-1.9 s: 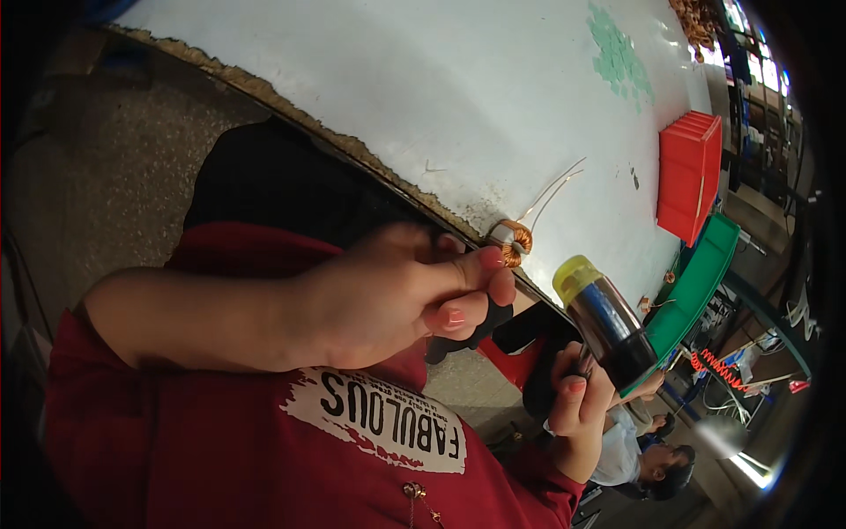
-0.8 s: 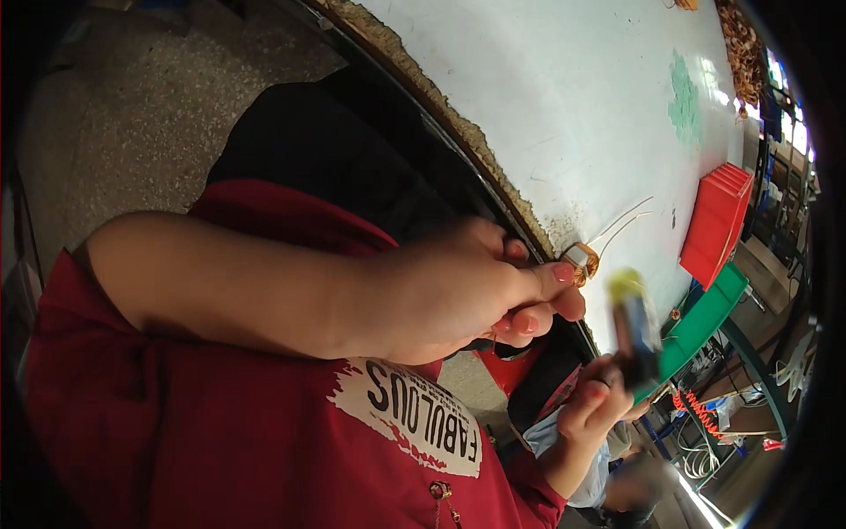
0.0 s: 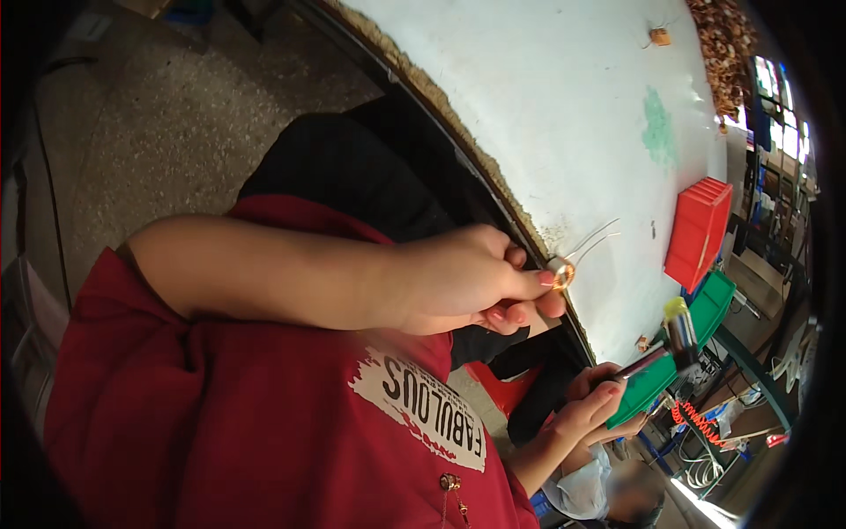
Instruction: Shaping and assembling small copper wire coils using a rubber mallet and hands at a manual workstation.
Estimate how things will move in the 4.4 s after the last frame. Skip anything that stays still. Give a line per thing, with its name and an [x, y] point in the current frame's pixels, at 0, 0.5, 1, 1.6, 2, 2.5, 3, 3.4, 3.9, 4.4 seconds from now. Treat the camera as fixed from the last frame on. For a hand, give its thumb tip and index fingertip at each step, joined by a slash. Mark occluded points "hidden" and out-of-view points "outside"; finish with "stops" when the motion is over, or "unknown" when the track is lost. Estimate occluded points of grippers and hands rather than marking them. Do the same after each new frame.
rubber mallet: [665, 348] [616, 358] [607, 338] [636, 327] [645, 293] [640, 279] [691, 286] [691, 289] stops
copper wire coil: [658, 37] [658, 37] [658, 37] [658, 37] [658, 37] [658, 37] [643, 39] [728, 200] [751, 193] [723, 196]
left hand: [552, 280]/[551, 295] [578, 346]/[598, 306] unknown
right hand: [610, 380]/[586, 373] [564, 389]/[546, 377] [565, 382]/[557, 370] [597, 369]/[582, 364] [616, 337]/[605, 343] [612, 324]/[615, 333] [653, 279]/[663, 276] [730, 254]/[735, 241] [728, 250]/[731, 241] [744, 284]/[744, 254]

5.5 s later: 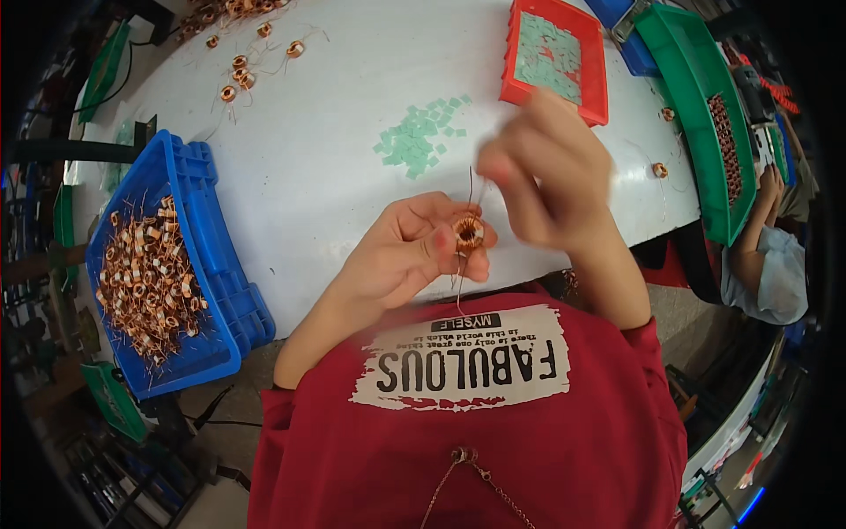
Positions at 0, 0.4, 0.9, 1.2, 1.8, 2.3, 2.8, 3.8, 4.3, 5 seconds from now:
copper wire coil: [467, 233] [460, 226] [422, 184] [428, 183] [439, 182] [466, 245] [444, 246] [401, 160] [384, 171] [459, 210]
left hand: [446, 234]/[478, 213] [442, 235]/[473, 213] [409, 189]/[430, 161] [417, 194]/[430, 161] [433, 191]/[448, 158] [475, 246]/[466, 206] [457, 265]/[425, 239] [394, 160]/[401, 143] [378, 172]/[390, 155] [465, 216]/[473, 191]
right hand: [481, 202]/[495, 206] [460, 171]/[462, 207] [465, 259]/[447, 246] [454, 271]/[442, 263] [467, 247]/[457, 234] [473, 186]/[459, 208] [454, 193]/[460, 222] [441, 214]/[423, 206] [456, 229]/[444, 223] [475, 183]/[465, 202]

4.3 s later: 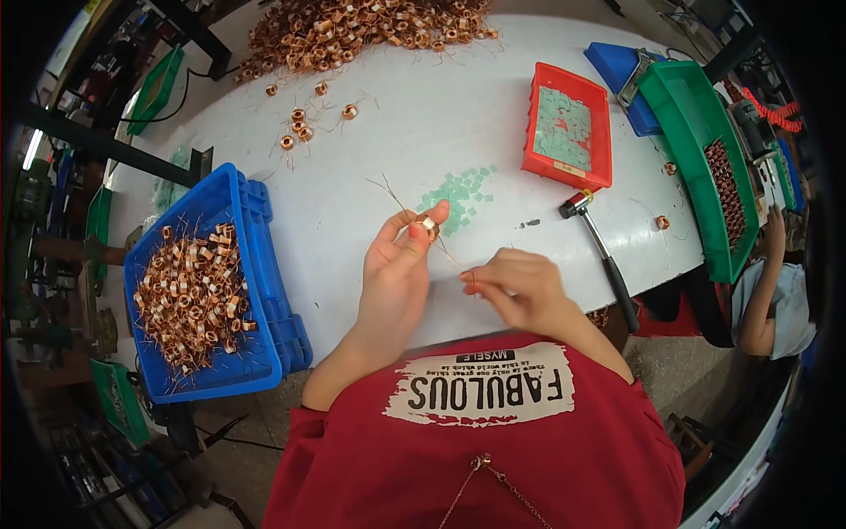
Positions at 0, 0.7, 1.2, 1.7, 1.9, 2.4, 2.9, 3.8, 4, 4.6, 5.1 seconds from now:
rubber mallet: [587, 221] [587, 221] [587, 221] [587, 221] [587, 221] [587, 221] [587, 221] [587, 221] [587, 221] [596, 218] [500, 226]
copper wire coil: [424, 229] [483, 262] [450, 279] [430, 264] [441, 260] [450, 268] [450, 265] [460, 267] [460, 265] [385, 309] [372, 361]
small pale green spacer: hidden hidden hidden hidden [497, 206] [457, 265] [453, 266] hidden hidden [386, 308] [372, 360]
left hand: [421, 228]/[429, 216] [488, 267]/[495, 247] [454, 290]/[461, 292] [432, 268]/[448, 271] [438, 266]/[459, 254] [444, 279]/[469, 271] [446, 279]/[469, 273] [453, 294]/[465, 295] [455, 292]/[464, 296] [387, 319]/[399, 318] [374, 375]/[374, 377]
right hand: [481, 279]/[471, 273] [496, 240]/[488, 255] [596, 162]/[586, 166] [500, 205]/[500, 197] [505, 218]/[501, 208] [479, 266]/[461, 248] [475, 272]/[460, 263] [480, 275]/[466, 268] [479, 272]/[468, 268] [613, 259]/[620, 238] [530, 308]/[525, 288]

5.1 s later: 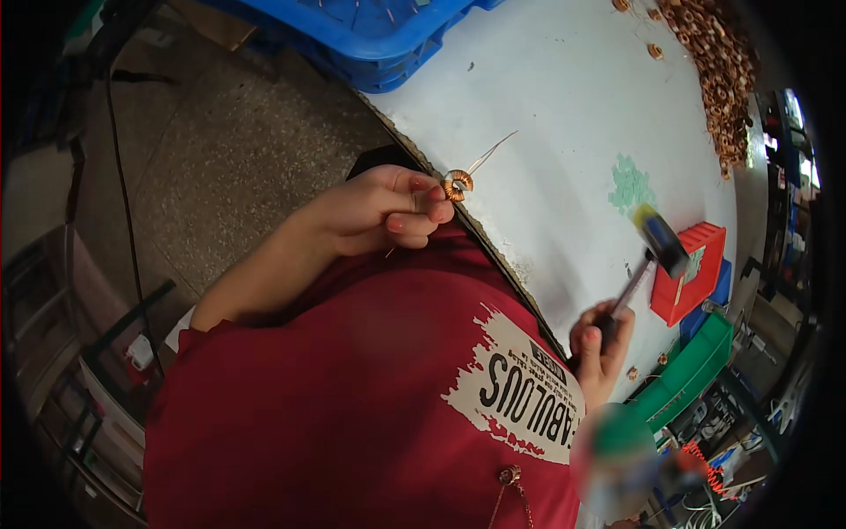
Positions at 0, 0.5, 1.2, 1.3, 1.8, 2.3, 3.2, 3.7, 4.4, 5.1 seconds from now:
rubber mallet: [652, 259] [545, 197] [513, 195] [515, 193] [608, 214] [586, 190] [522, 206] [636, 204] [613, 297] [606, 295]
copper wire coil: [457, 185] [458, 171] [460, 176] [461, 173] [463, 170] [463, 172] [466, 177] [461, 183] [611, 111] hidden
left hand: [432, 197]/[435, 202] [439, 195]/[447, 184] [450, 184]/[456, 187] [450, 183]/[456, 187] [449, 184]/[451, 185] [449, 190]/[454, 186] [448, 191]/[454, 191] [449, 193]/[447, 196] [567, 137]/[609, 98] unknown
right hand: [596, 326]/[600, 306] [535, 268]/[541, 277] [536, 257]/[543, 273] [530, 254]/[540, 271] [565, 265]/[559, 281] [562, 257]/[561, 276] [549, 260]/[562, 275] [595, 270]/[589, 285] [584, 332]/[575, 336] [573, 327]/[570, 332]

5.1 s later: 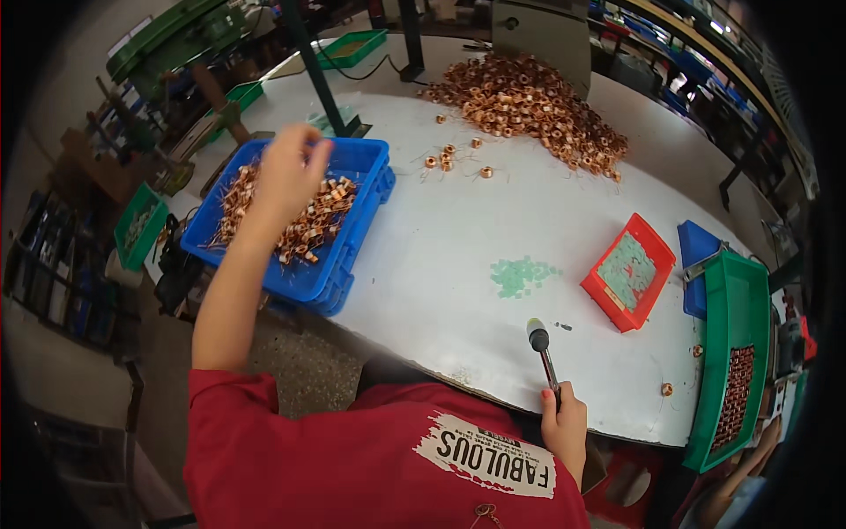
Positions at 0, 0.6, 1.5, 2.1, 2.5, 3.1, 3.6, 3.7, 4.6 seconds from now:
rubber mallet: [545, 354] [600, 378] [604, 369] [612, 353] stops
copper wire coil: [430, 161] [423, 156] [412, 148] [422, 135] [487, 144] [569, 374] [562, 367] [572, 368] [556, 335]
left hand: [321, 145]/[316, 140] [438, 165]/[431, 161] [407, 152]/[412, 151] [417, 138]/[421, 144] [482, 155]/[490, 142] [564, 366]/[581, 365] [550, 367]/[565, 363] [549, 367]/[565, 365] [542, 336]/[559, 326]
right hand: [548, 396]/[553, 401] [588, 420]/[589, 428] [588, 416]/[598, 425] [594, 410]/[606, 420] [592, 412]/[609, 419] [594, 357]/[594, 336] [554, 386]/[571, 385] [584, 336]/[586, 352] [551, 406]/[548, 392]

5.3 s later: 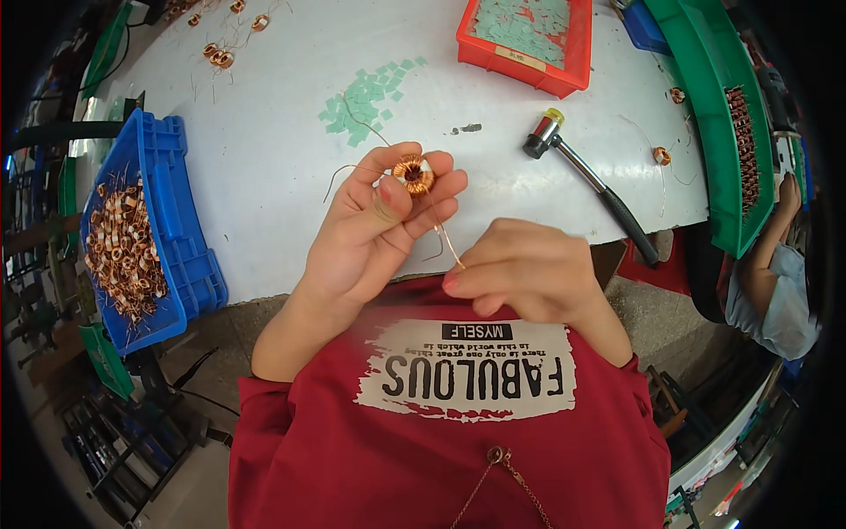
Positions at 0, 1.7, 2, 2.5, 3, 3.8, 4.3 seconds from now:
copper wire coil: [412, 176] [470, 257] [477, 245] [396, 143] [380, 165] [444, 210] [320, 220]
left hand: [392, 185]/[412, 144] [479, 273]/[433, 241] [480, 259]/[446, 230] [398, 143]/[420, 120] [357, 154]/[399, 128] [451, 225]/[457, 200] [334, 226]/[351, 227]
right hand: [462, 309]/[448, 287] [538, 168]/[532, 211] [518, 141]/[506, 183] [461, 177]/[440, 163] [450, 220]/[431, 217] [460, 171]/[451, 203] [452, 79]/[445, 82]

